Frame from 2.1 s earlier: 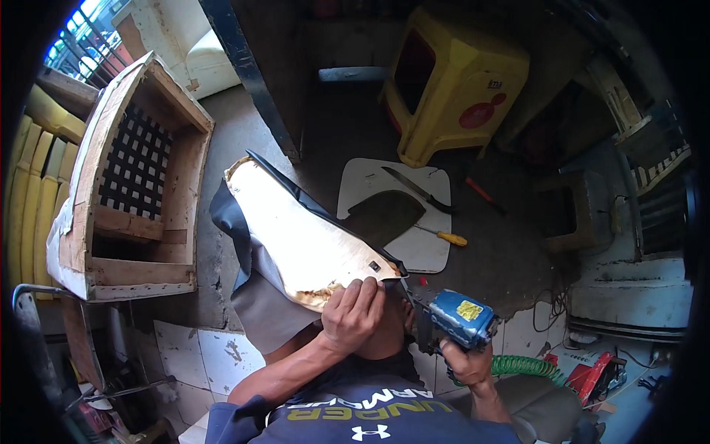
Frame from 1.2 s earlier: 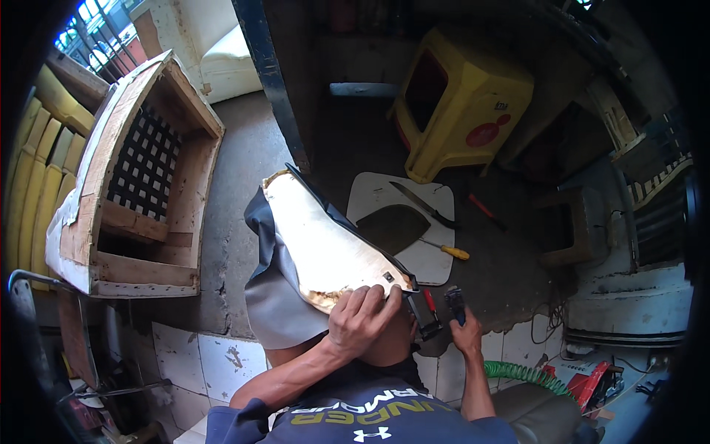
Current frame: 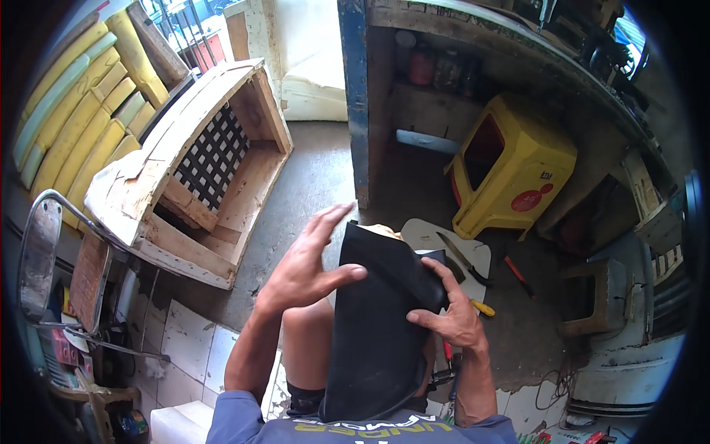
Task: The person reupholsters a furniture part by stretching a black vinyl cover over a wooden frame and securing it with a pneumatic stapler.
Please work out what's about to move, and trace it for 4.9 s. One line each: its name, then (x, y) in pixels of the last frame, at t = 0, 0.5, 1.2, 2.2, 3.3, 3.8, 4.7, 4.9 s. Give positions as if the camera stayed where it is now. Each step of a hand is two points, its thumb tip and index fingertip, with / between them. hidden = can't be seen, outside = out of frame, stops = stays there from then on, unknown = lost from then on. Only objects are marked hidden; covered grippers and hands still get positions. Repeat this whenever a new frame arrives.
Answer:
wooden panel with black vinyl cover: (379, 322) (373, 320) (374, 323) (372, 349) (388, 353) (395, 357) (401, 220) (463, 190)
left hand: (367, 273)/(356, 215) (354, 262)/(348, 238) (369, 259)/(372, 233) (364, 286)/(367, 277) (384, 319)/(391, 295) (403, 326)/(407, 291) (360, 172)/(352, 114) (460, 165)/(473, 120)
right hand: (408, 317)/(425, 260) (398, 284)/(406, 256) (399, 265)/(409, 241) (408, 299)/(406, 280) (394, 291)/(403, 301) (401, 298)/(394, 301) (479, 328)/(486, 324) (453, 384)/(477, 375)

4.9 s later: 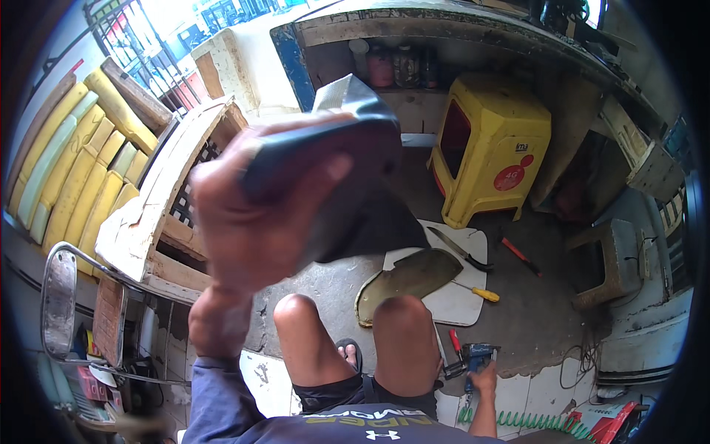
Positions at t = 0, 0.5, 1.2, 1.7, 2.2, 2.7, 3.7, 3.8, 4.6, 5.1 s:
wooden panel with black vinyl cover: (344, 189) (368, 284) (362, 279) (373, 273) (363, 221) (366, 321) (346, 347) (348, 353) (345, 351) (335, 350)
blue pneumatic stapler: (477, 357) (480, 351) (464, 305) (491, 322) (473, 364) stops
left hand: (338, 166)/(335, 122) (416, 329)/(435, 315) (407, 331)/(409, 330) (393, 308)/(399, 299) (218, 252)/(234, 228) (263, 362)/(257, 326) (376, 306)/(372, 289) (380, 315)/(370, 293) (361, 288)/(351, 286) (365, 284)/(367, 271)
right hand: (469, 375)/(493, 362) (471, 366)/(487, 357) (472, 335)/(468, 320) (484, 344)/(494, 333) (481, 301)/(483, 277) (451, 290)/(449, 264) (397, 294)/(379, 272) (399, 295)/(379, 278) (395, 283)/(389, 272) (373, 283)/(383, 295)

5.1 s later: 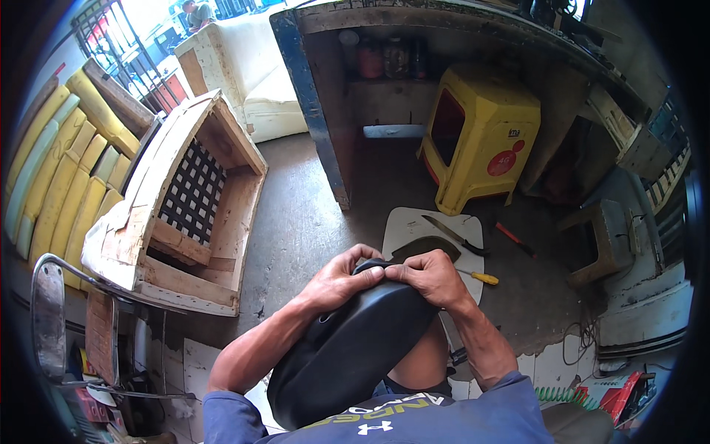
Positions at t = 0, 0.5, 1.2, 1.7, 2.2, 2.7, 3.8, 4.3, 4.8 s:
wooden panel with black vinyl cover: (355, 342) (379, 328) (390, 348) (392, 362) (395, 375) (387, 359) (389, 311) (384, 311) (378, 328)
blue pneumatic stapler: (481, 348) (481, 348) (481, 348) (481, 348) (481, 348) (481, 348) (481, 348) (489, 328) (462, 276)
left hand: (384, 270)/(383, 257) (394, 276)/(395, 252) (390, 310)/(368, 289) (431, 310)/(434, 325) (425, 299)/(433, 311) (409, 300)/(411, 301) (443, 317)/(436, 309) (425, 301)/(416, 296) (434, 317)/(413, 307)
right hand: (389, 270)/(398, 282) (421, 294)/(409, 294) (397, 287)/(407, 299) (396, 303)/(396, 304) (383, 328)/(396, 314) (455, 313)/(467, 279) (452, 296)/(444, 295) (482, 344)/(492, 336) (477, 287)/(461, 264)

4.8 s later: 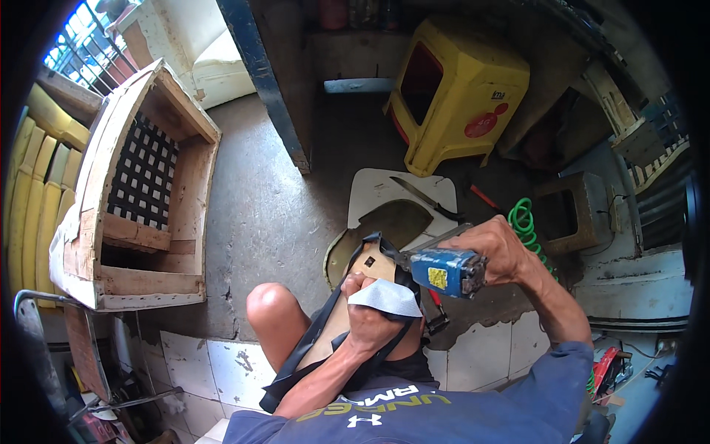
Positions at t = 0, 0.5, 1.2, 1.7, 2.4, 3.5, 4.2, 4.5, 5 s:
blue pneumatic stapler: (444, 272) (437, 271) (441, 275) (439, 286) (441, 295) (440, 325) (431, 349) (425, 358) (458, 342)
left hand: (409, 300)/(386, 292) (405, 301)/(388, 294) (394, 295)/(378, 284) (388, 290)/(379, 283) (382, 286)/(382, 278) (386, 282)/(388, 272) stops
right hand: (457, 272)/(439, 247) (460, 265)/(434, 248) (464, 269)/(443, 259) (460, 285)/(447, 272) (452, 307)/(448, 288) (439, 340)/(439, 317) (427, 358)/(431, 336) (424, 366)/(428, 345) (447, 352)/(449, 334)

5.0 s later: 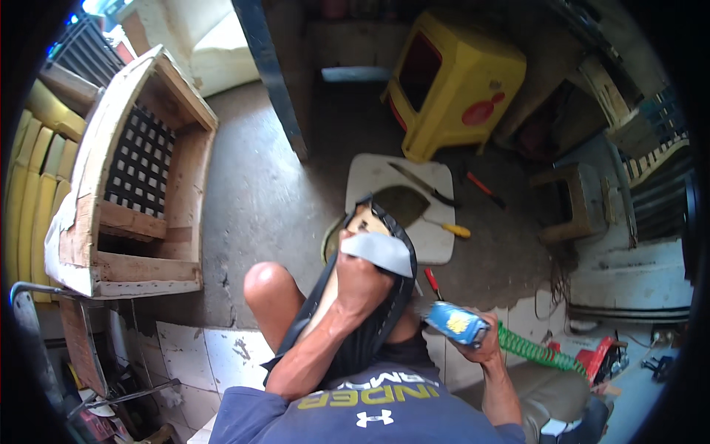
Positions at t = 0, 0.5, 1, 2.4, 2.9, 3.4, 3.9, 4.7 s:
wooden panel with black vinyl cover: (351, 286) (205, 243) (293, 281) (325, 334) (321, 331) (321, 339) (318, 342) (336, 328)
blue pneumatic stapler: (456, 323) (449, 294) (458, 317) stops
left hand: (389, 256)/(390, 248) (158, 192)/(193, 167) (240, 227)/(258, 207) (260, 249)/(261, 237) (262, 260)/(259, 239) (257, 251)/(265, 246) (263, 266)/(262, 262) (294, 280)/(291, 256)
right hand: (446, 333)/(448, 314) (443, 296)/(455, 283) (361, 312)/(356, 266) (276, 245)/(269, 234) (274, 249)/(266, 218) (268, 265)/(270, 237) (273, 257)/(276, 259) (287, 241)/(289, 241)

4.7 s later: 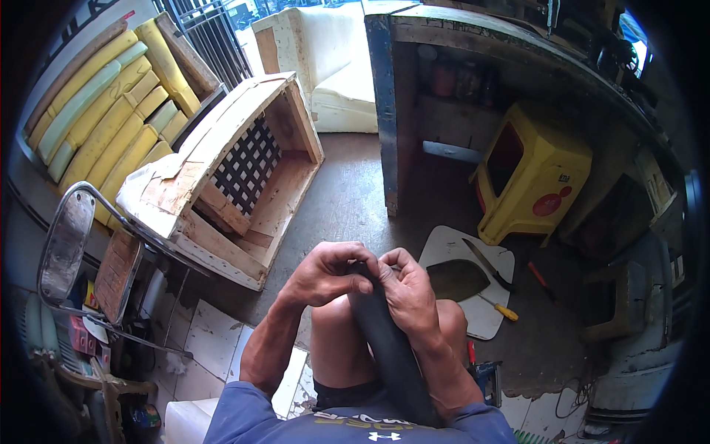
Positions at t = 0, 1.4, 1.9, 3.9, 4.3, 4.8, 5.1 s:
wooden panel with black vinyl cover: (388, 342) (422, 332) (417, 336) (441, 267) stops
blue pneumatic stapler: (486, 380) (486, 380) (486, 380) (489, 348) (492, 335) (498, 314) (503, 298)
left hand: (371, 292)/(375, 273) (405, 258)/(402, 251) (401, 270)/(401, 252) (438, 348)/(432, 352) (435, 349)/(429, 353) (434, 352)/(429, 356) (431, 356)/(431, 357)
right hand: (376, 261)/(375, 264) (352, 343)/(362, 308) (407, 293)/(427, 284) (487, 365)/(491, 347) (487, 350)/(490, 337) (496, 329)/(499, 315) (503, 316)/(506, 304)

